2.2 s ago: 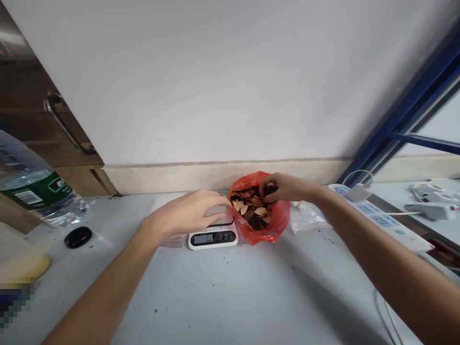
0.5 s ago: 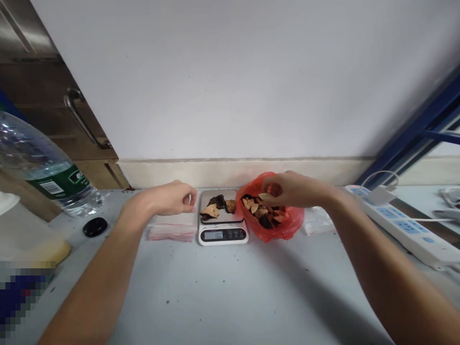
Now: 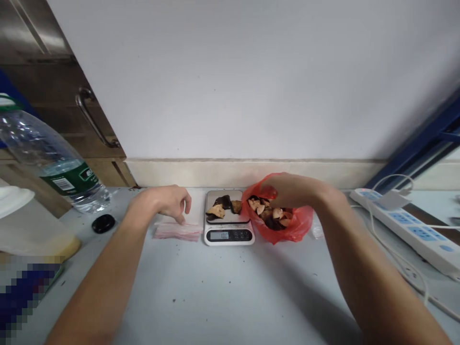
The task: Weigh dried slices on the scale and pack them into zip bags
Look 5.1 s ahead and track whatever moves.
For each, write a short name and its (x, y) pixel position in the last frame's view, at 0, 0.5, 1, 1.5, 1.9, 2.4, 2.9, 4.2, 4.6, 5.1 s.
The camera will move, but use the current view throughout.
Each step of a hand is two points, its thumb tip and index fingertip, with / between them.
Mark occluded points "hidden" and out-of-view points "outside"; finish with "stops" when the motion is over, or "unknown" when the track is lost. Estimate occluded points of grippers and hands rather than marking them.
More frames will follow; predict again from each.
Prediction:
clear zip bag: (180, 209) (193, 190) (209, 185) (207, 192) (198, 195) (201, 198) (196, 194) (198, 201) (206, 193) (223, 190)
handful of dried slices: (224, 206) (224, 206) (224, 206) (224, 206) (224, 206) (224, 201) (220, 210) (216, 195) (204, 205) (221, 204)
left hand: (179, 223)/(182, 217) (190, 189)/(191, 180) (221, 198)/(219, 156) (217, 213)/(225, 166) (199, 211)/(208, 179) (206, 217)/(209, 184) (204, 207)/(206, 178) (210, 212)/(215, 185) (211, 185)/(218, 164) (215, 179)/(216, 168)
right hand: (277, 205)/(267, 206) (224, 190)/(213, 187) (216, 188)/(223, 189) (212, 191)/(225, 187) (227, 195)/(225, 191) (228, 185)/(227, 183) (219, 200)/(211, 191) (213, 184)/(220, 182) (227, 180)/(229, 181) (234, 180)/(246, 171)

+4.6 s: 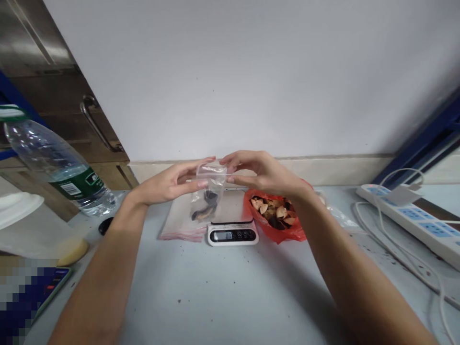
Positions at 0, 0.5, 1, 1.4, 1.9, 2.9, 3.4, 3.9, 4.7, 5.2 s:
clear zip bag: (208, 194) (224, 190) (233, 193) (231, 199) (229, 198) (243, 192) (329, 174) (331, 185) (336, 208) (336, 208)
handful of dried slices: (206, 206) (223, 205) (234, 207) (230, 209) (227, 208) (234, 201) (313, 170) (318, 178) (329, 195) (329, 195)
handful of dried slices: hidden hidden hidden hidden hidden hidden hidden hidden (283, 199) (267, 175)
left hand: (212, 186)/(219, 165) (216, 179)/(217, 169) (219, 170)/(216, 175) (225, 173)/(225, 179) (221, 174)/(222, 183) (241, 162)/(242, 168) (279, 199)/(275, 206) unknown
right hand: (228, 181)/(230, 181) (234, 180)/(247, 171) (243, 179)/(247, 168) (224, 175)/(228, 182) (226, 179)/(234, 184) (262, 190)/(250, 181) (344, 191)/(316, 169) (293, 209)/(284, 205) (292, 206)/(284, 210) (271, 188)/(256, 182)

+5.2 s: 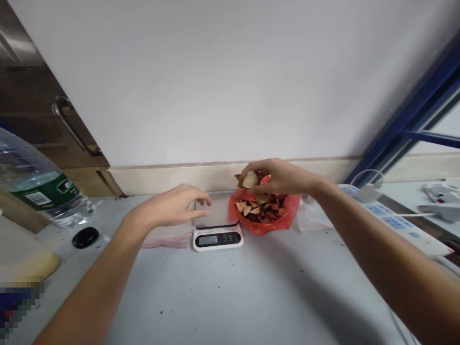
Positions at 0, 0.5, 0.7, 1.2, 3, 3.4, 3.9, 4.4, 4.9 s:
clear zip bag: hidden hidden hidden hidden (172, 220) (172, 217) (175, 214) (182, 195) (195, 195)
handful of dried slices: (249, 179) (212, 204) (211, 208) (214, 210) stops
left hand: (207, 212)/(209, 208) (181, 215)/(183, 205) (185, 217)/(188, 206) (183, 218)/(183, 211) (168, 221)/(176, 225) (167, 220)/(175, 226) (172, 213)/(178, 218) (188, 183)/(188, 184) (205, 217)/(207, 177)
right hand: (252, 191)/(239, 185) (218, 209)/(205, 202) (218, 214)/(207, 202) (220, 197)/(211, 193) (248, 216)/(251, 211) unknown

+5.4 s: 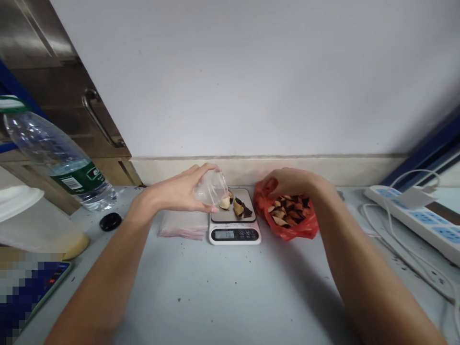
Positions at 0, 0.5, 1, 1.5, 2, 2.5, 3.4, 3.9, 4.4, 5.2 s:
clear zip bag: (211, 190) (212, 191) (207, 196) (206, 196) (205, 196) (207, 198) (205, 200) (213, 199) (213, 212) (197, 214)
left hand: (219, 212)/(219, 172) (222, 215)/(218, 174) (215, 218)/(218, 180) (214, 218)/(220, 182) (211, 216)/(217, 185) (211, 217)/(219, 189) (209, 217)/(220, 190) (218, 214)/(230, 191) (211, 229)/(221, 200) (296, 262)/(289, 243)
right hand: (273, 200)/(263, 194) (255, 180)/(248, 181) (234, 213)/(232, 193) (242, 206)/(231, 191) (276, 197)/(279, 201) (269, 201)/(249, 195) (274, 200)/(265, 207) unknown

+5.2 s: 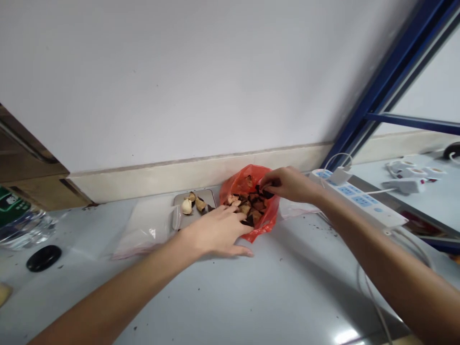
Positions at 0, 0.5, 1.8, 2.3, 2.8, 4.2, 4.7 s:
clear zip bag: (155, 226) (155, 226) (155, 226) (141, 234) (148, 232) (165, 213) (150, 215)
handful of dried slices: (195, 203) (195, 203) (195, 203) (195, 203) (195, 203) (192, 199) (171, 177)
left hand: (253, 255)/(249, 237) (244, 241)/(245, 228) (178, 240)/(183, 219) (156, 252)/(165, 212) (148, 265)/(172, 210) (178, 233)/(180, 202) (179, 211)/(184, 194)
right hand: (267, 187)/(259, 192) (256, 199)/(252, 198) (208, 205)/(206, 206) (210, 189)/(207, 192) (214, 189)/(210, 192) (196, 203)/(184, 193) (163, 194)/(180, 169)

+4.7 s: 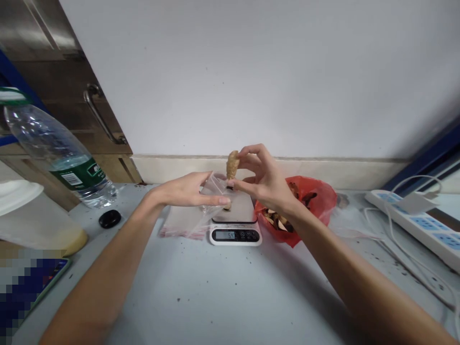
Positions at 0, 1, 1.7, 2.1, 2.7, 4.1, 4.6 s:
clear zip bag: (206, 199) (199, 196) (209, 195) (216, 189) (238, 197) (255, 188) (350, 186)
handful of dried slices: (232, 167) (232, 197) (193, 210) (214, 204) (238, 207) (238, 200) (348, 196)
left hand: (233, 201)/(230, 186) (213, 207)/(209, 187) (226, 207)/(224, 180) (223, 169)/(225, 169) (235, 180)/(237, 192) (254, 158)/(243, 168) (304, 225)/(286, 221)
right hand: (225, 182)/(240, 161) (235, 203)/(225, 203) (236, 185)/(228, 183) (237, 181)/(246, 182) (238, 180)/(241, 186) (295, 176)/(281, 165) (363, 198)/(343, 176)

